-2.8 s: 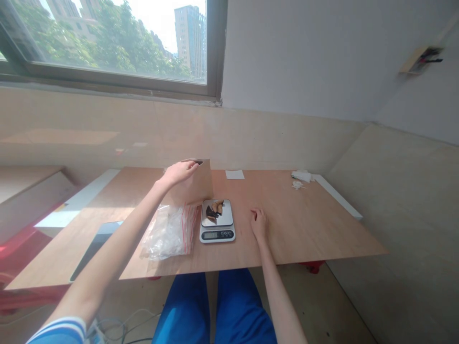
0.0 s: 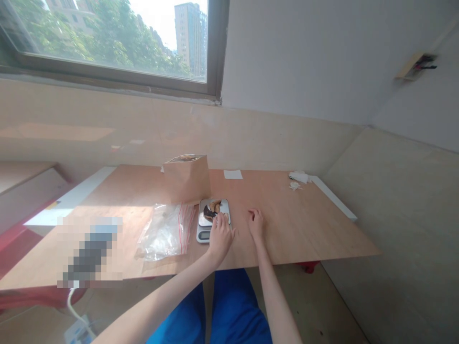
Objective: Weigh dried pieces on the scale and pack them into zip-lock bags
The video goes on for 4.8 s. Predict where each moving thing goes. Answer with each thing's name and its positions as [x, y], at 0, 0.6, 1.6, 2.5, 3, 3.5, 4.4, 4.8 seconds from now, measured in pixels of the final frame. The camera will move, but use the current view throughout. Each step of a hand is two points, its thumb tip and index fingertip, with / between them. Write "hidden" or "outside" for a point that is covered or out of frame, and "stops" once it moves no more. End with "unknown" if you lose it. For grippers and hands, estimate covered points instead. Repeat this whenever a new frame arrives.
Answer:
clear zip-lock bag: [167, 231] [165, 231] [155, 226] [184, 218] [172, 219] [179, 220] [187, 217] [192, 218]
pale dried slices: [222, 214] [223, 217] [223, 217] [223, 217] [224, 217] [224, 219] [199, 220] [192, 222]
left hand: [233, 228]/[229, 215] [186, 224]/[180, 218] [171, 222]/[169, 230] [181, 223]/[181, 233] [174, 217]/[174, 226] [181, 218]/[178, 227] [189, 218]/[192, 211] [191, 219]/[193, 208]
right hand: [254, 215]/[248, 211] [253, 215]/[248, 211] [234, 218]/[228, 216] [204, 215]/[198, 223] [225, 215]/[223, 210] [227, 221]/[225, 212] [200, 220]/[193, 216] [193, 227]/[192, 233]

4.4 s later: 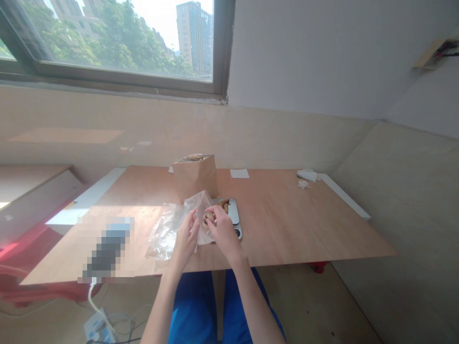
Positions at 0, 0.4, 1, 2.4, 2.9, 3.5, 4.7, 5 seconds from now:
clear zip-lock bag: [199, 216] [204, 217] [191, 219] [203, 236] stops
pale dried slices: [209, 219] [203, 221] [194, 225] hidden [198, 249] [201, 249] hidden hidden
dark dried pieces: hidden hidden [217, 212] [211, 217] [198, 234] [200, 229] hidden hidden
brown dried pieces: [225, 205] [225, 205] [225, 205] [225, 205] [222, 206] [214, 212] [202, 226] [205, 227]
left hand: [200, 217]/[201, 210] [201, 219]/[203, 208] [189, 218]/[187, 228] [205, 228]/[206, 215] [191, 226]/[193, 234] [195, 226]/[200, 223] [195, 222]/[200, 227] [188, 222]/[196, 212]
right hand: [210, 219]/[203, 215] [203, 226]/[202, 232] [224, 212]/[219, 209] [207, 217]/[201, 219] [220, 207]/[217, 200] [209, 214]/[213, 206] [201, 250]/[203, 221] [209, 231]/[199, 222]

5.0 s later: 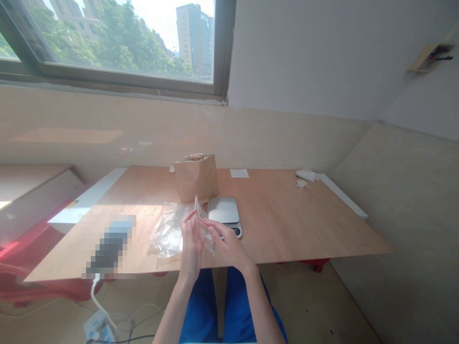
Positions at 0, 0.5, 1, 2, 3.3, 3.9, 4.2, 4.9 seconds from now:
clear zip-lock bag: [204, 230] [214, 230] [214, 229] [218, 227] [218, 227] [215, 231] stops
pale dried slices: hidden [220, 242] [234, 237] [237, 233] [237, 232] [233, 237] [233, 238] hidden
brown dried pieces: [206, 225] [212, 228] [218, 231] [222, 227] [222, 228] [219, 231] stops
left hand: [190, 220]/[197, 210] [195, 219]/[188, 208] [191, 218]/[194, 223] [189, 215]/[192, 218] [196, 216]/[198, 219] [198, 220]/[198, 225] [199, 220]/[199, 223] [205, 224]/[204, 224]
right hand: [210, 229]/[200, 220] [220, 227]/[218, 228] [240, 215]/[231, 209] [250, 213]/[243, 215] [241, 213]/[236, 218] [231, 218]/[227, 221] [231, 219]/[228, 221] [226, 222]/[224, 224]

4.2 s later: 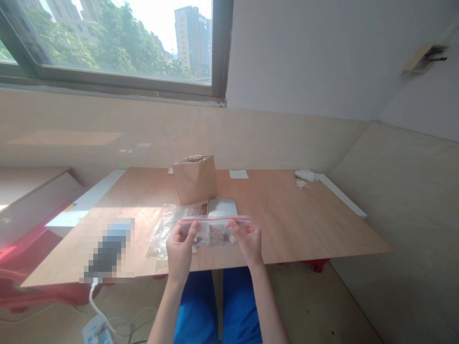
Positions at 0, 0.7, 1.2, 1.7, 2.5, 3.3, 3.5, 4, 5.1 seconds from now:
clear zip-lock bag: [214, 232] [216, 234] [215, 234] [215, 234] [215, 234] [215, 236] [218, 235] [265, 221] [269, 205]
pale dried slices: [232, 239] hidden hidden hidden hidden [232, 241] [237, 239] [272, 227] hidden
brown dried pieces: [219, 232] [220, 235] hidden hidden hidden [220, 238] [225, 237] [266, 222] hidden
left hand: [198, 222]/[198, 225] [205, 226]/[204, 225] [208, 228]/[208, 227] [208, 227]/[207, 225] [212, 226]/[212, 226] [191, 220]/[202, 228] [191, 220]/[205, 226] [171, 211]/[179, 210] [191, 170]/[193, 167]
right hand: [230, 220]/[228, 222] [225, 224]/[224, 225] [220, 226]/[220, 228] [220, 225]/[218, 226] [215, 224]/[215, 227] [241, 213]/[228, 225] [249, 211]/[237, 222] [282, 204]/[279, 208] [246, 206]/[249, 199]

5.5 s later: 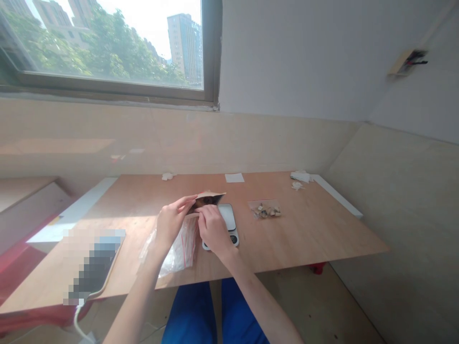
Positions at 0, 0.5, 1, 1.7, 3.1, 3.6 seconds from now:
handful of mixed dried pieces: hidden hidden hidden [213, 222] [219, 215] [217, 218]
left hand: [193, 202]/[197, 199] [194, 215]/[199, 206] [197, 223]/[205, 213] [196, 222]/[204, 211] [187, 200]/[188, 195] [187, 202]/[189, 196]
right hand: [202, 214]/[193, 213] [207, 215]/[208, 206] [205, 222]/[204, 211] [216, 223]/[209, 217] [221, 220]/[220, 212] [222, 225]/[218, 216]

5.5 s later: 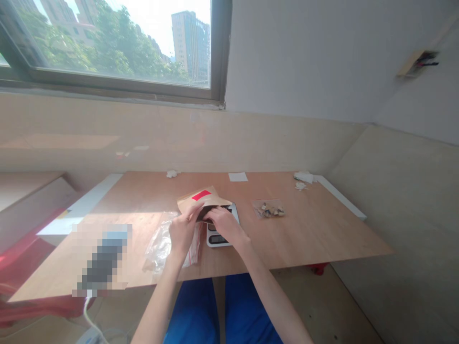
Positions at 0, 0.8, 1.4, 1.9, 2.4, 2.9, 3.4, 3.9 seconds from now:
brown paper pouch with red label: [203, 203] [201, 202] [203, 203] [202, 203] [202, 203] [202, 201] [200, 201] [196, 187]
left hand: [198, 210]/[201, 204] [193, 205]/[193, 200] [195, 213]/[199, 207] [194, 215]/[198, 208] [194, 213]/[198, 206] [192, 212]/[197, 205] [190, 195]/[192, 192] [174, 175]/[165, 169]
right hand: [212, 216]/[203, 221] [236, 225]/[229, 224] [207, 219]/[196, 212] [195, 215]/[192, 207] [199, 217]/[192, 215] [201, 219]/[195, 218] [229, 229]/[224, 231] [224, 225]/[220, 226]

